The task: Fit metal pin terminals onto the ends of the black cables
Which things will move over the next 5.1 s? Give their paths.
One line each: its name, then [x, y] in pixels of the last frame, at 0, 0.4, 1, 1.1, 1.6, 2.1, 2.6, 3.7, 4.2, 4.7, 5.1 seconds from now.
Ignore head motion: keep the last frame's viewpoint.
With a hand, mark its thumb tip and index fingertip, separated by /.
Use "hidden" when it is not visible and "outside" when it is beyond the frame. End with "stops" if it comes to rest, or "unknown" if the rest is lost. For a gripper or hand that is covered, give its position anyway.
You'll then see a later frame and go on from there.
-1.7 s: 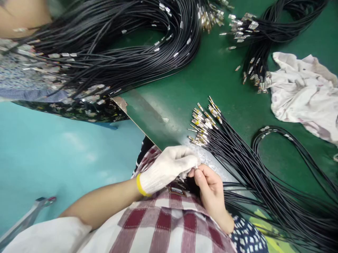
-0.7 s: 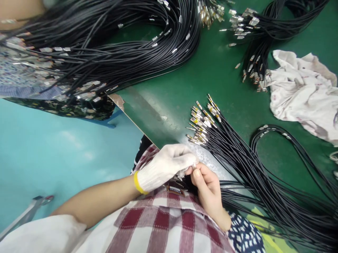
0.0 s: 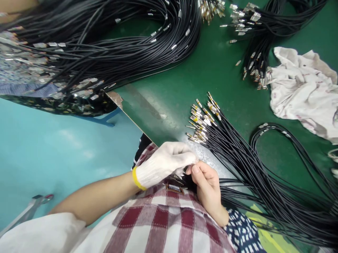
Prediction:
black cable with metal terminal: [193, 164] [194, 164] [195, 163] [194, 163] [194, 164] [195, 163] [195, 160] [203, 168] [192, 166] stops
left hand: [194, 157]/[193, 165] [196, 158]/[195, 165] [201, 155]/[198, 160] [200, 154]/[198, 160] [201, 156]/[196, 162] [200, 155]/[195, 162] [199, 150]/[195, 160] [184, 164]/[182, 173] [185, 161]/[185, 171] [186, 159]/[183, 170] [190, 161]/[186, 174]
right hand: [194, 165]/[187, 178] [194, 166]/[190, 179] [198, 165]/[186, 174] [197, 166]/[187, 174] [194, 166]/[184, 176] [196, 165]/[188, 177] [197, 162]/[187, 172] [221, 175]/[223, 181] [194, 166]/[187, 172] [190, 166]/[187, 178] [191, 168]/[188, 179]

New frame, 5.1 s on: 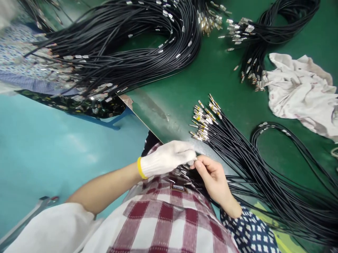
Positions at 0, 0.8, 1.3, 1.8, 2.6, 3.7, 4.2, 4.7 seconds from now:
black cable with metal terminal: hidden hidden hidden [213, 148] [196, 161] stops
left hand: [194, 154]/[190, 166] [197, 154]/[189, 164] [198, 154]/[189, 164] [191, 170]/[184, 174] [193, 152]/[187, 163] [196, 153]/[189, 162] [196, 153]/[188, 162] [196, 152]/[192, 162]
right hand: [195, 160]/[192, 172] [195, 160]/[191, 172] [195, 158]/[192, 171] [215, 149]/[217, 151] [198, 160]/[194, 171] [199, 160]/[196, 172] [198, 159]/[196, 172] [200, 159]/[195, 169]

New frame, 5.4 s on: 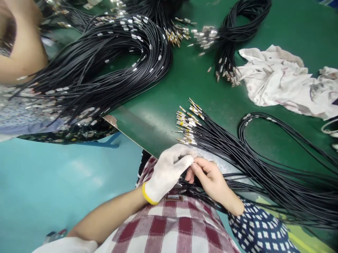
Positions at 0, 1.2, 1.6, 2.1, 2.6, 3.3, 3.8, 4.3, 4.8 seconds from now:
black cable with metal terminal: [193, 161] [197, 158] [197, 159] [190, 182] [189, 198] [202, 183] [203, 182] [190, 187] [189, 199]
left hand: [189, 157]/[194, 158] [195, 157]/[194, 162] [196, 156]/[193, 165] [183, 180]/[187, 182] [184, 198]/[180, 207] [198, 176]/[204, 179] [198, 176]/[205, 180] [186, 180]/[188, 181] [185, 197]/[173, 207]
right hand: [191, 163]/[188, 178] [194, 161]/[196, 176] [194, 162]/[197, 179] [191, 185]/[186, 199] [192, 201]/[198, 219] [204, 184]/[199, 199] [203, 181]/[200, 198] [193, 186]/[196, 208] [194, 200]/[199, 219]

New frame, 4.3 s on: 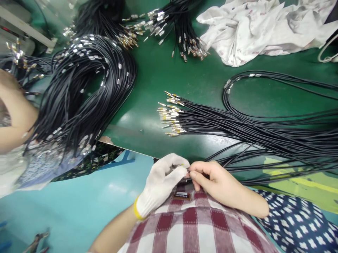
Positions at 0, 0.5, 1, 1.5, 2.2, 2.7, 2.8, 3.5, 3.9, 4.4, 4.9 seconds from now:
black cable with metal terminal: [189, 171] [192, 183] [192, 181] [191, 179] [189, 182] [190, 183] [189, 183] [185, 181] [188, 182] [189, 181] [185, 176]
left hand: [183, 167]/[187, 167] [188, 182]/[181, 194] [190, 180]/[184, 193] [183, 182]/[184, 191] [185, 183]/[186, 194] [187, 184]/[184, 196] [187, 183]/[184, 196] [179, 177]/[184, 193] [182, 179]/[186, 193] [184, 178]/[185, 193] [178, 171]/[182, 189]
right hand: [190, 170]/[198, 189] [196, 182]/[206, 197] [194, 180]/[204, 194] [193, 182]/[198, 190] [191, 185]/[199, 194] [190, 185]/[199, 195] [190, 185]/[199, 195] [188, 184]/[192, 194] [190, 184]/[198, 195] [190, 183]/[200, 194] [189, 177]/[187, 186]

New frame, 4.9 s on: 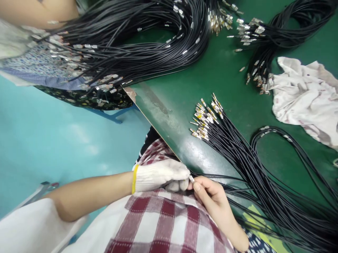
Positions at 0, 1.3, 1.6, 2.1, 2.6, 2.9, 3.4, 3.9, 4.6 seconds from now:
black cable with metal terminal: hidden [191, 168] [189, 178] [192, 186] stops
left hand: [191, 173]/[182, 189] [185, 163]/[180, 173] [183, 175]/[180, 184] [187, 184]/[185, 193] [196, 185]/[183, 197] [196, 183]/[184, 195] [195, 180]/[185, 193] [194, 185]/[185, 192] [193, 182]/[185, 190]
right hand: [194, 183]/[186, 189] [195, 169]/[188, 175] [192, 178]/[190, 191] [192, 187]/[189, 199] [192, 190]/[189, 202] [192, 189]/[188, 201] [193, 186]/[187, 197] [190, 190]/[189, 202] [191, 189]/[189, 198]

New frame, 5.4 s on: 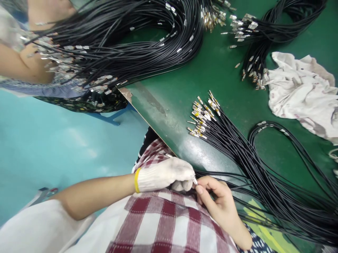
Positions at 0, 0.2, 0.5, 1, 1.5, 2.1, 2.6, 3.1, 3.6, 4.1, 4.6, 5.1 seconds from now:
black cable with metal terminal: hidden hidden hidden hidden hidden hidden hidden [205, 139] [207, 139] [200, 159] [196, 161] [197, 159]
left hand: [196, 177]/[186, 186] [197, 179]/[185, 187] [196, 177]/[186, 188] [196, 178]/[187, 190] [196, 179]/[187, 190] [196, 173]/[184, 190] [173, 148]/[170, 161] [187, 154]/[186, 163] [183, 149]/[183, 159] [190, 155]/[188, 165] [196, 159]/[190, 167] [198, 158]/[190, 165]
right hand: [196, 184]/[195, 194] [195, 183]/[194, 196] [194, 183]/[195, 197] [195, 183]/[193, 196] [195, 184]/[193, 197] [196, 183]/[192, 191] [189, 172]/[190, 157] [216, 147]/[214, 147] [211, 144]/[210, 143] [208, 163]/[206, 161] [196, 161]/[197, 176] [196, 160]/[197, 173]

